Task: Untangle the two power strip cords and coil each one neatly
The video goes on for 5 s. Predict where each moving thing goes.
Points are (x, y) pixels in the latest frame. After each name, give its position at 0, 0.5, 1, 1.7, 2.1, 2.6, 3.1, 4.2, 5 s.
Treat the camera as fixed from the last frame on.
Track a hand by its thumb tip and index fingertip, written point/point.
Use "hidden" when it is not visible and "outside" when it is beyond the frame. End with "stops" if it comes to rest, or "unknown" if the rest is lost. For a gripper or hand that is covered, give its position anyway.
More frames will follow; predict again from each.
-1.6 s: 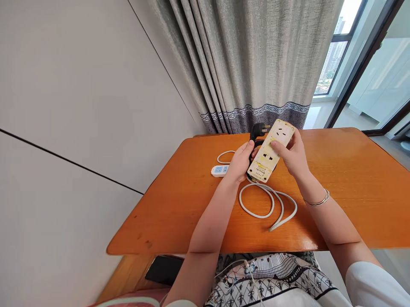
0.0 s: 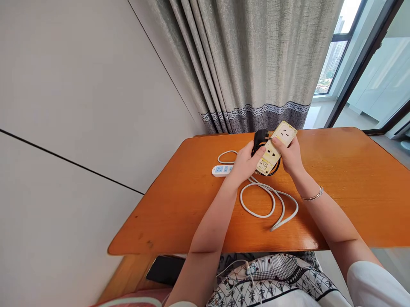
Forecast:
yellow power strip with black cord: (275, 148) (270, 153) (267, 154) (265, 156) (265, 156) (263, 157) (272, 149) (285, 139) (279, 144)
left hand: (268, 145)/(266, 147) (254, 136)/(258, 145) (250, 137)/(251, 137) (253, 137)/(253, 134) (256, 139)/(256, 137) (255, 139)/(255, 139) (248, 134)/(253, 133) (266, 153)/(271, 145) (258, 144)/(265, 145)
right hand: (272, 138)/(279, 133) (267, 143)/(272, 137) (264, 148)/(274, 138) (261, 151)/(273, 140) (264, 148)/(272, 139) (260, 149)/(268, 142) (272, 138)/(270, 138) (288, 128)/(288, 130) (277, 135)/(278, 134)

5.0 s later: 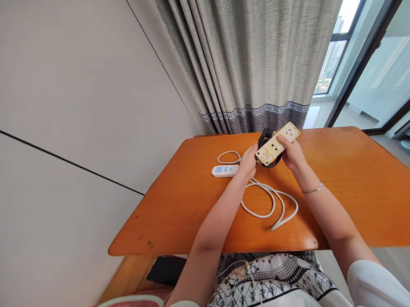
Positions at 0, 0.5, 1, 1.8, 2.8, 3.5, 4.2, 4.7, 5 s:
yellow power strip with black cord: (277, 144) (277, 145) (296, 138) hidden (321, 153) stops
white power strip with white cord: (226, 171) (226, 171) (226, 171) (226, 171) (226, 171) (230, 171) (242, 164) (241, 169) (241, 164)
left hand: (257, 144)/(264, 145) (259, 140)/(262, 145) (259, 144)/(264, 143) (266, 149)/(270, 151) (257, 144)/(260, 145) (242, 139)/(245, 139) (248, 152)/(252, 152) (242, 138)/(239, 147) (224, 128)/(224, 138)
right hand: (276, 135)/(277, 134) (276, 135)/(277, 135) (297, 128)/(296, 130) unknown

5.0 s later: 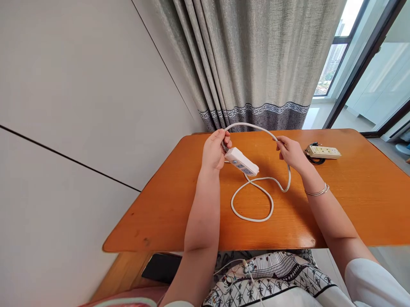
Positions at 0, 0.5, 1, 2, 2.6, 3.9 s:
white power strip with white cord: (242, 162) (252, 166) (249, 171) (252, 181) (251, 188) (262, 179)
left hand: (226, 125)/(226, 135) (252, 143)/(257, 148) (263, 146)/(267, 152) (266, 159)/(261, 165) (257, 144)/(259, 157) (271, 147)/(270, 161)
right hand: (277, 142)/(272, 143) (259, 162)/(262, 160) (257, 176)/(250, 162) (263, 155)/(269, 144) (268, 151)/(271, 155) (273, 150)/(276, 151)

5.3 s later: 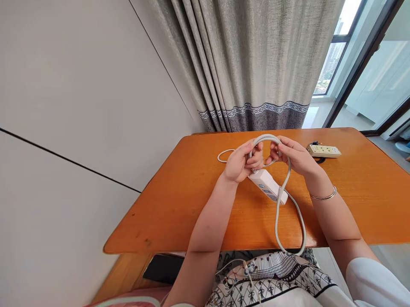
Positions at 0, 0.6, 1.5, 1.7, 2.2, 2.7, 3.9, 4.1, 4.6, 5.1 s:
white power strip with white cord: (268, 185) (269, 181) (269, 184) (269, 185) (256, 179) (256, 180) (254, 180) (254, 180) (251, 172) (239, 159)
left hand: (256, 138)/(260, 150) (252, 138)/(261, 154) (260, 138)/(264, 153) (254, 136)/(254, 155) (211, 126)/(220, 145) (225, 129)/(227, 143) (245, 138)/(246, 148) (244, 140)/(243, 148) (211, 127)/(216, 137) (187, 121)/(208, 130)
right hand: (277, 144)/(273, 150) (274, 141)/(269, 147) (277, 135)/(273, 142) (283, 138)/(269, 139) (248, 171)/(249, 176) (252, 173)/(248, 179) (279, 136)/(273, 125) (277, 138)/(271, 125) (263, 167)/(257, 144) (273, 162)/(261, 144)

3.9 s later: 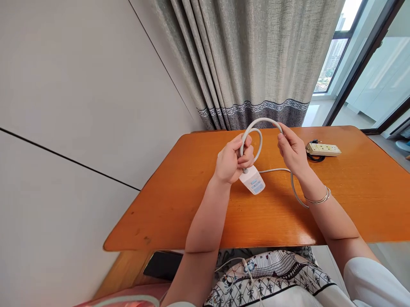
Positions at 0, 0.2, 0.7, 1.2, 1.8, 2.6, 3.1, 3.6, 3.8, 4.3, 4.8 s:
white power strip with white cord: (252, 179) (252, 179) (250, 171) (238, 158) (247, 173) (263, 192) (262, 192) (261, 189) (265, 188) (263, 183) (263, 180)
left hand: (243, 136)/(244, 146) (242, 138)/(242, 146) (209, 125)/(214, 136) (184, 118)/(206, 128) (250, 139)/(261, 145) (252, 138)/(254, 153) (258, 139)/(258, 151) (257, 139)/(254, 155) (247, 135)/(246, 151) (240, 129)/(242, 149) (229, 125)/(243, 145)
right hand: (278, 134)/(272, 123) (276, 136)/(270, 124) (262, 165)/(256, 143) (272, 160)/(260, 143) (253, 176)/(254, 171) (274, 139)/(268, 151) (274, 136)/(270, 148) (275, 137)/(268, 141) (275, 135)/(265, 136) (273, 136)/(268, 142) (264, 144)/(256, 143)

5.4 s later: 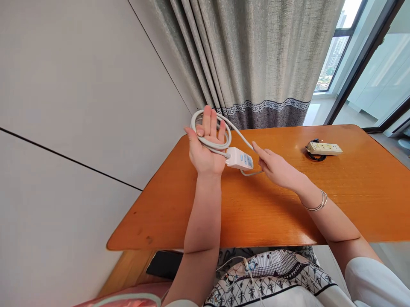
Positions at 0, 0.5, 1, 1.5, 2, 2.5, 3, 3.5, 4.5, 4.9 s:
white power strip with white cord: (240, 159) (242, 163) (229, 166) (249, 184) (253, 192) (245, 188) (239, 189) (237, 175) (223, 168) (241, 181)
left hand: (177, 122)/(211, 134) (226, 138)/(244, 135) (208, 131)/(224, 125) unknown
right hand: (260, 161)/(251, 145) (249, 179)/(241, 158) (255, 178)/(240, 177) (264, 166)/(253, 152) (270, 154)/(266, 148) (273, 147)/(268, 148) unknown

